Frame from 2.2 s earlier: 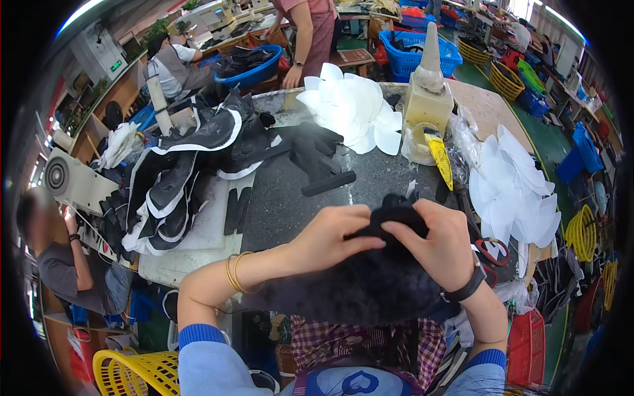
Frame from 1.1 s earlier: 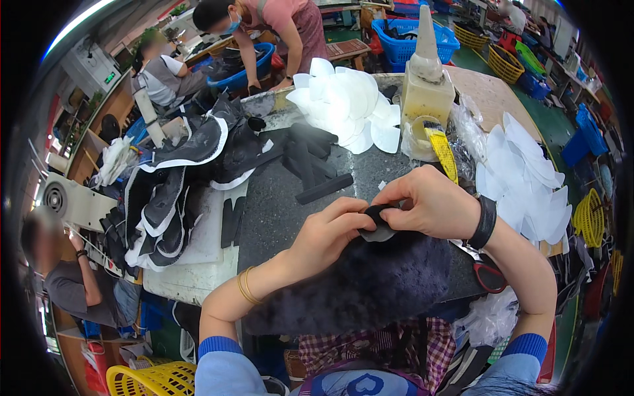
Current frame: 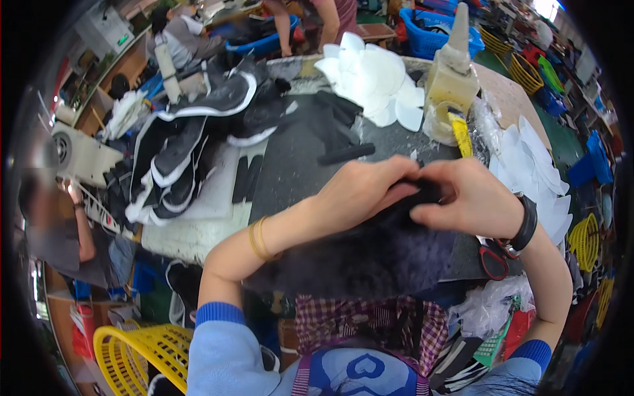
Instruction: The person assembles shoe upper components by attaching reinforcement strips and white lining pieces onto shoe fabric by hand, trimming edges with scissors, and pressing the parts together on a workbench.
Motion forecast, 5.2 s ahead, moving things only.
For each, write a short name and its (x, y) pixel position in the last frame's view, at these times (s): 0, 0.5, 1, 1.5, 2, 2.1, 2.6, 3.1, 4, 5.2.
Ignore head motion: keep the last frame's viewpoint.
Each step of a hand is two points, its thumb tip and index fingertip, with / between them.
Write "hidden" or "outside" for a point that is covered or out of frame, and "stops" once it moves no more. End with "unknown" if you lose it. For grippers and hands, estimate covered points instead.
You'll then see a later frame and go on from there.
black fur-lined shoe upper with white edge: (359, 252) (360, 220) (375, 223) (346, 220) (357, 216) (365, 217) (347, 229) (340, 235) (356, 236) (331, 228)
left hand: (409, 194)/(413, 168) (316, 189)/(316, 170) (304, 248)/(318, 228) (287, 241)/(302, 227) (338, 234)/(366, 219) (342, 242)/(370, 224) (323, 267)/(353, 244) (329, 267)/(348, 247) (354, 218)/(355, 218) (302, 263)/(325, 248)
right hand: (430, 208)/(425, 194) (418, 163)/(428, 159) (411, 163)/(415, 156) (406, 177)/(405, 169) (436, 224)/(449, 194) (441, 230)/(449, 196) (414, 227)/(415, 208) (426, 264)/(431, 246) (437, 262)/(426, 239) (407, 233)/(427, 226)

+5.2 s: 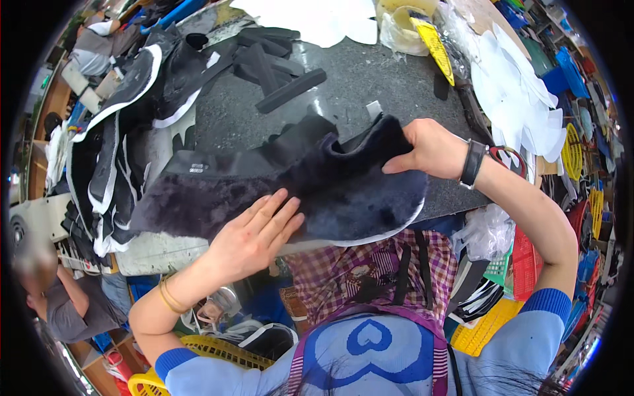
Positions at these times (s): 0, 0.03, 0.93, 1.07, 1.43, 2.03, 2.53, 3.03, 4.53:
black fur-lined shoe upper with white edge: (297, 185) (295, 184) (287, 185) (295, 187) (342, 292) (330, 259) (349, 265) (346, 278) (344, 251)
left hand: (276, 237)/(297, 212) (274, 240)/(295, 214) (323, 246)/(337, 185) (305, 122)/(298, 83) (346, 284)/(320, 283) (309, 224)/(307, 220) (339, 228)/(325, 218) (335, 259)/(326, 246) (316, 245)/(317, 233)
right hand: (391, 168)/(413, 154) (388, 170)/(411, 154) (394, 192)/(397, 170) (379, 169)/(390, 145) (393, 235)/(393, 216) (358, 223)/(354, 214) (385, 227)/(387, 215) (370, 252)/(364, 224) (363, 208)/(362, 196)

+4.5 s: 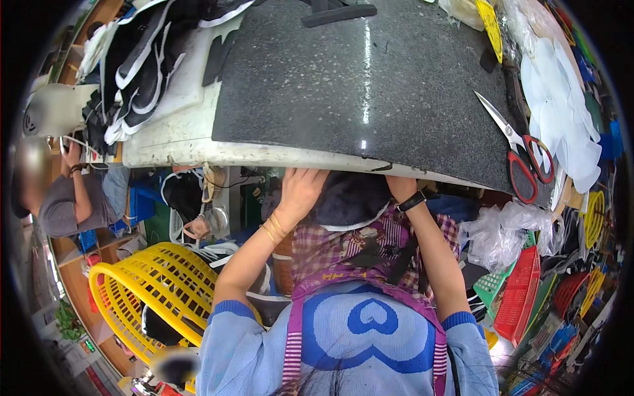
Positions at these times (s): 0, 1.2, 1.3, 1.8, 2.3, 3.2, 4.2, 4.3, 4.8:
black fur-lined shoe upper with white edge: (349, 198) (344, 209) (344, 208) (344, 201) (325, 213) (332, 214) (251, 46) (264, 44) (275, 13)
left hand: (322, 177)/(327, 165) (316, 166)/(312, 165) (316, 166)/(312, 165) (317, 164)/(312, 161) (312, 159)/(310, 159) (303, 218)/(292, 202) (99, 40)/(133, 7) (130, 6)/outside (253, 47)/(251, 17)
right hand: (382, 165)/(384, 152) (369, 190)/(378, 169) (371, 190)/(376, 173) (377, 186)/(378, 169) (326, 205)/(312, 193) (361, 196)/(363, 169) (362, 30)/(307, 33) (332, 38)/(276, 38) (327, 23)/(312, 10)

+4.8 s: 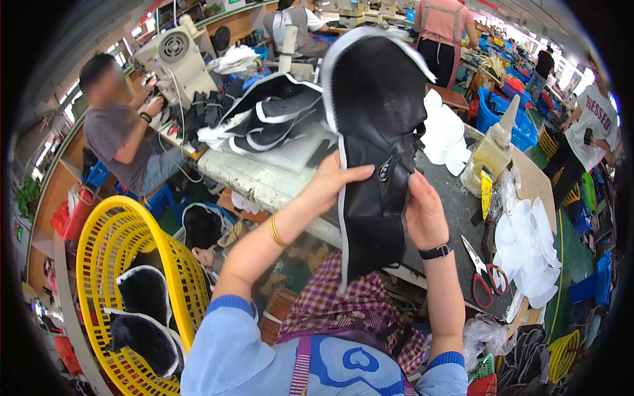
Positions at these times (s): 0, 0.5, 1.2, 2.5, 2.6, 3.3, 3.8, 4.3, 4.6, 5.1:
black fur-lined shoe upper with white edge: (376, 153) (174, 85) (137, 246) stops
black shoe upper with white edge: (272, 91) (272, 91) (272, 91) (405, 236) (411, 240) (394, 237) (390, 234) (390, 232) (385, 234) (390, 226)
black reinforcement strip: hidden hidden hidden hidden (333, 154) (353, 145) (362, 201) stops
left hand: (375, 171)/(375, 154) (96, 122)/(96, 105) (249, 110)/(254, 98) (331, 157)/(329, 156) (332, 160)/(329, 156) (355, 144)/(354, 147) (373, 193)/(365, 205) (354, 190)/(340, 205) (347, 198)/(331, 207) (332, 174)/(319, 185)
right hand: (408, 178)/(403, 168) (355, 214)/(343, 198) (357, 249)/(347, 244) (386, 245)/(387, 213) (384, 253)/(380, 222) (392, 215)/(386, 196) (392, 221)/(384, 201) (391, 218)/(386, 203) (390, 215)/(380, 197) (384, 212)/(357, 198)

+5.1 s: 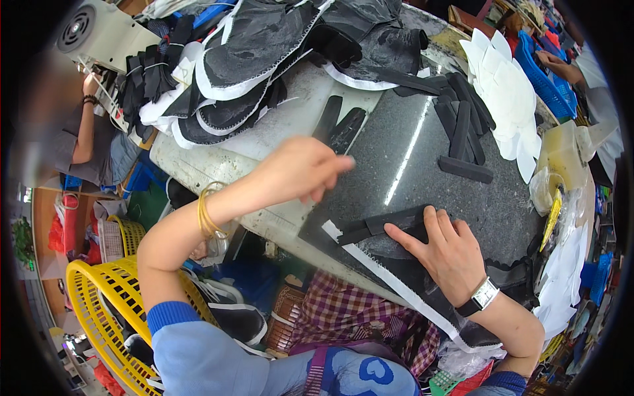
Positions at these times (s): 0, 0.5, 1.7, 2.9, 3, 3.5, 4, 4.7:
black shoe upper with white edge: (436, 272) (448, 278) (464, 321) (459, 316) (455, 325) (478, 337) (456, 278) (459, 274)
black reinforcement strip: (394, 220) hidden (447, 256) (450, 251) (441, 256) (427, 256) (381, 235) (388, 227)
red-handled scissors: hidden hidden (499, 330) (526, 237) (538, 236) (535, 231) stops
left hand: (349, 174)/(327, 192) (358, 245)/(392, 208) (410, 289)/(447, 253) (411, 277)/(439, 250) (399, 284)/(429, 260) (366, 289)/(400, 253) (353, 244)/(370, 226) (371, 229)/(375, 221)
right hand: (429, 242)/(391, 221) (422, 249)/(400, 223) (486, 359)/(514, 341) (523, 267)/(543, 242) (503, 272)/(526, 248) (501, 320)/(518, 290) (416, 264)/(403, 234) (408, 264)/(395, 233)

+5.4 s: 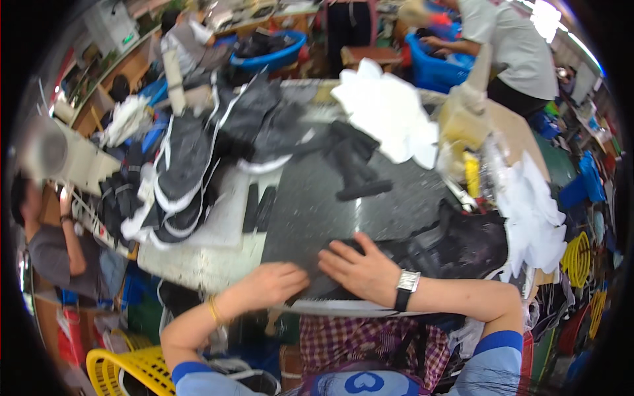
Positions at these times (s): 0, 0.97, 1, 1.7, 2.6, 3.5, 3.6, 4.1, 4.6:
black shoe upper with white edge: (406, 262) (407, 267) (407, 267) (407, 267) (407, 267) (424, 260) (428, 260) (417, 247) (446, 256)
white notched heel lining piece: hidden hidden hidden (372, 93) (374, 279) (392, 282) (391, 273) (372, 275) (397, 281)
left hand: (292, 293)/(305, 282) (367, 132)/(361, 130) (375, 131)/(367, 128) (380, 63)/(377, 63) (346, 272)/(332, 269) (369, 277)/(378, 263) (362, 278)/(369, 267) (320, 284)/(331, 275) (442, 272)/(452, 241)
right hand: (346, 278)/(325, 262) (449, 194)/(444, 191) (434, 163)/(432, 162) (413, 143)/(405, 134) (398, 275)/(411, 276) (386, 279)/(387, 262) (382, 284)/(378, 269) (360, 291)/(357, 280) (529, 186)/(530, 187)

